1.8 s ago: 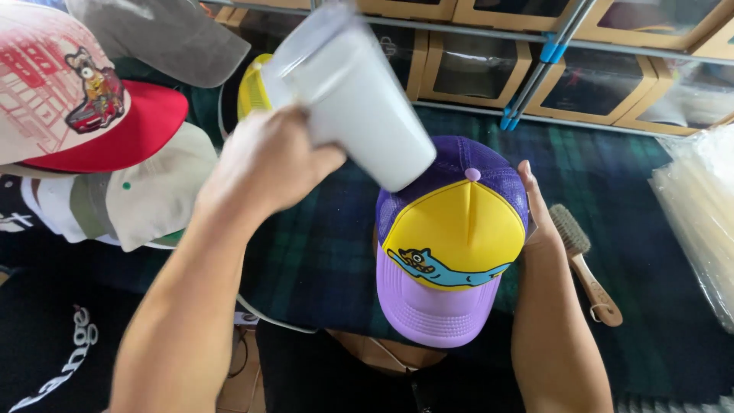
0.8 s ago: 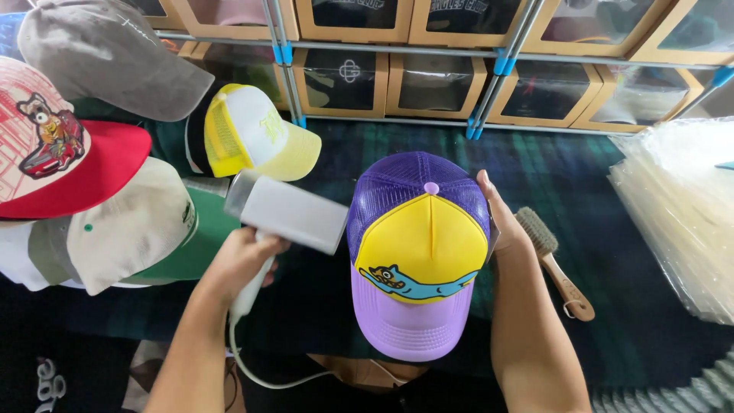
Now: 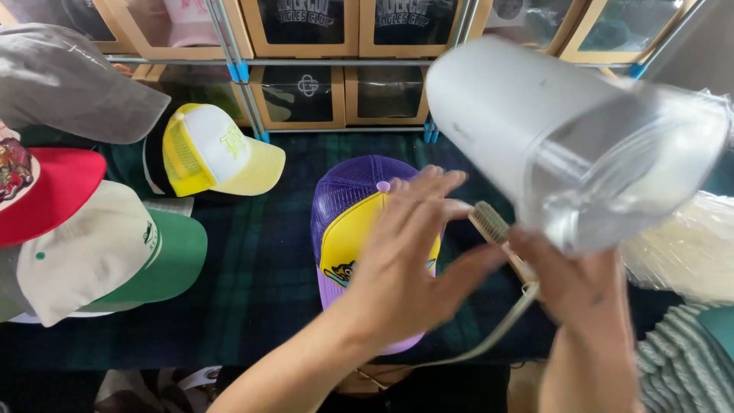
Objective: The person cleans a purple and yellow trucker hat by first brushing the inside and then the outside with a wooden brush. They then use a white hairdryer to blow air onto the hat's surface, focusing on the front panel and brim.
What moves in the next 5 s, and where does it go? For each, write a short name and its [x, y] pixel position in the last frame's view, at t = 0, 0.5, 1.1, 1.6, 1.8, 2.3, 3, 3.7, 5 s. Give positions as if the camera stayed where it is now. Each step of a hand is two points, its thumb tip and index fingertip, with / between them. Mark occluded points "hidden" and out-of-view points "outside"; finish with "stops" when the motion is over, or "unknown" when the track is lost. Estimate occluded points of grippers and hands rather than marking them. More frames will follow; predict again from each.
white hairdryer: [556, 143] [418, 103] [387, 96] [471, 158] [480, 132] [460, 136] [491, 176] [504, 228] [505, 242]
white paper hang tag: [443, 218] [443, 218] [443, 218] [443, 218] [443, 218] [443, 218] [443, 218] [402, 167] [410, 169]
left hand: [496, 256]/[469, 218] [374, 241]/[352, 202] [368, 244]/[349, 203] [367, 246]/[350, 206] [368, 244]/[350, 205] [366, 246]/[350, 203] [432, 266]/[452, 224] [414, 184]/[396, 182] [413, 175]/[381, 149]
right hand: [517, 227]/[547, 169] [462, 126]/[455, 101] [425, 104]/[432, 99] [506, 181]/[490, 175] [518, 177]/[506, 154] [494, 159]/[484, 156] [512, 211]/[501, 202] [514, 276]/[508, 260] [518, 289]/[513, 266]

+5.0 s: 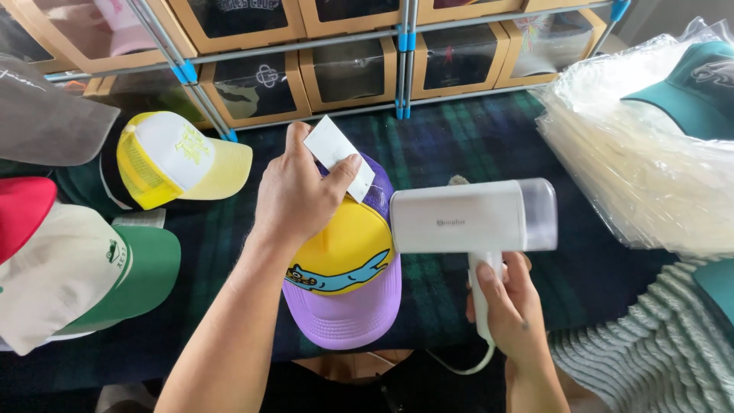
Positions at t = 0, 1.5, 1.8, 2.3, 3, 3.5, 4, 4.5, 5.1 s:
white hairdryer: [473, 218] [492, 176] [598, 113] [373, 85] [389, 106] [415, 117] [427, 118] [411, 118] [413, 97]
white paper hang tag: [338, 156] hidden [390, 201] stops
left hand: [355, 160]/[320, 136] [422, 209]/[429, 194] [331, 197]/[313, 165] [299, 194]/[295, 164] stops
right hand: [487, 266]/[484, 242] [518, 210]/[516, 197] [626, 191]/[632, 161] [415, 136]/[412, 103] [431, 151]/[430, 115] [453, 168]/[457, 131] [464, 165]/[477, 112] [443, 131]/[440, 132] [449, 112]/[444, 115]

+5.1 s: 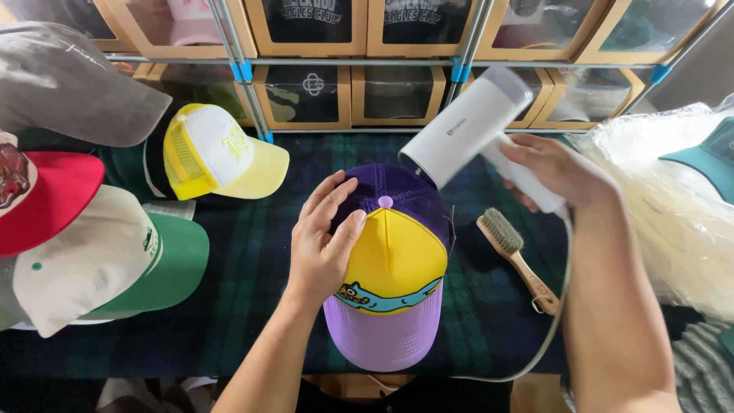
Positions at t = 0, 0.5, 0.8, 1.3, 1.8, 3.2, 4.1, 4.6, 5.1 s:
white hairdryer: [467, 128] [511, 175] [600, 191] [278, 328] [364, 192] [287, 399] [344, 219] [289, 316] [265, 182]
left hand: [361, 211]/[358, 182] [358, 214]/[353, 178] [450, 362]/[433, 306] [310, 376]/[304, 328] [355, 262]/[327, 220] [321, 406]/[299, 391] [334, 300]/[314, 255] [303, 373]/[285, 365] [268, 231]/[261, 203]
right hand: [503, 149]/[493, 150] [544, 206]/[544, 189] [563, 287]/[613, 257] [431, 237]/[422, 217] [419, 198]/[390, 191] [382, 199]/[391, 178] [414, 197]/[394, 168] [409, 181]/[392, 166] [406, 194]/[389, 174]

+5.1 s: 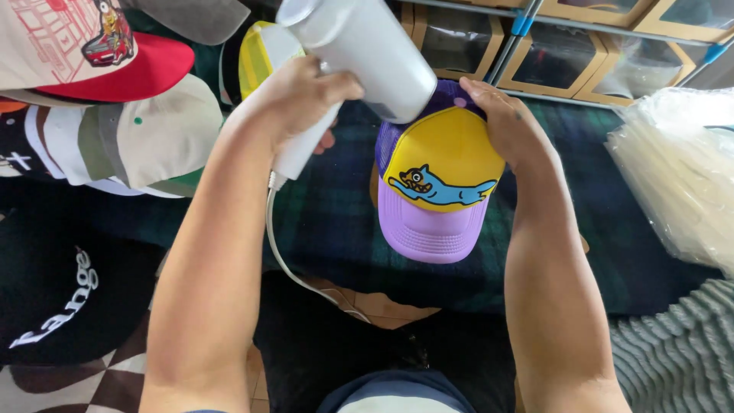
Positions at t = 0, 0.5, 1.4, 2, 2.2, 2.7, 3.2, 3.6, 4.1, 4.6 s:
white hairdryer: [361, 52] [346, 199] [403, 180] [555, 201] [563, 124] [550, 127] [559, 129] [535, 51] [570, 176] [542, 236]
left hand: [362, 89]/[345, 83] [360, 223]/[353, 238] [431, 239]/[434, 235] [426, 91]/[429, 72] [421, 90]/[434, 85] [424, 83]/[434, 83] [423, 90]/[434, 82] stops
right hand: [474, 92]/[457, 82] [482, 88]/[458, 77] [472, 243]/[461, 207] [548, 269]/[546, 272] [556, 204]/[574, 156] [556, 212]/[563, 150] [570, 218]/[573, 149] [548, 121]/[549, 72] [560, 236]/[550, 255] [518, 279]/[553, 250]

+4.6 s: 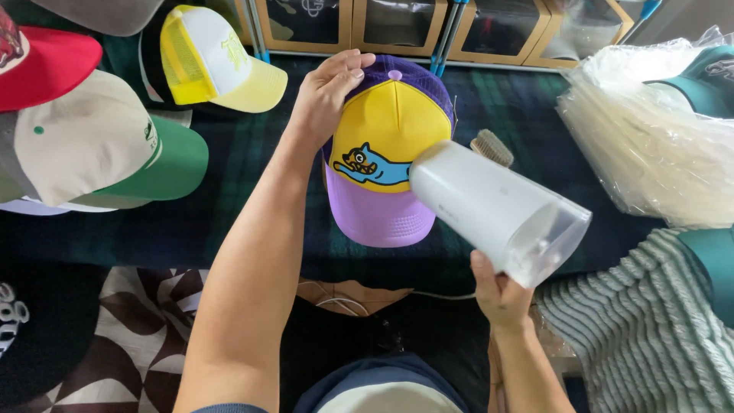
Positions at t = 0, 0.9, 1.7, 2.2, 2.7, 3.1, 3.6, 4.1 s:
white hairdryer: [497, 211] [475, 216] [525, 219] [466, 237] [295, 199] [370, 242] [503, 201] [344, 219]
left hand: [358, 71]/[375, 60] [357, 68]/[375, 58] [322, 74]/[311, 45] [349, 220]/[352, 200] [328, 228]/[348, 223] [315, 225]/[350, 209] [337, 219]/[342, 204] [323, 227]/[330, 209]
right hand: [477, 256]/[508, 223] [480, 234]/[501, 212] [516, 253]/[542, 212] [470, 284]/[477, 268] [336, 247]/[378, 207] [408, 273]/[428, 241] [493, 230]/[512, 225] [382, 257]/[415, 232]

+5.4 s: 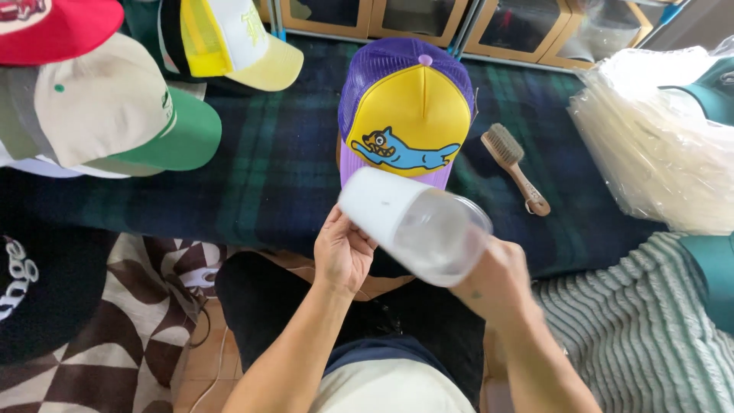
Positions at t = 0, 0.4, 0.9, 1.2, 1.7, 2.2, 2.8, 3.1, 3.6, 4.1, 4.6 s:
white hairdryer: [413, 225] [493, 205] [519, 18] [529, 91] [529, 56] outside [495, 32] [536, 46] outside outside outside
left hand: [347, 207]/[353, 197] [309, 140]/[305, 112] [374, 43]/[397, 36] [371, 47]/[393, 37] [371, 50]/[393, 38] [399, 26]/[401, 31] [397, 34]/[381, 9] [396, 15]/[375, 11] outside outside outside
right hand: [440, 260]/[460, 253] [472, 255]/[497, 228] [508, 93]/[523, 90] [522, 162]/[529, 145] [522, 134]/[530, 97] [540, 12]/[548, 38] [520, 44]/[513, 64] [553, 77]/[551, 83] [396, 95]/outside [440, 102]/[437, 82] [442, 96]/[442, 77]

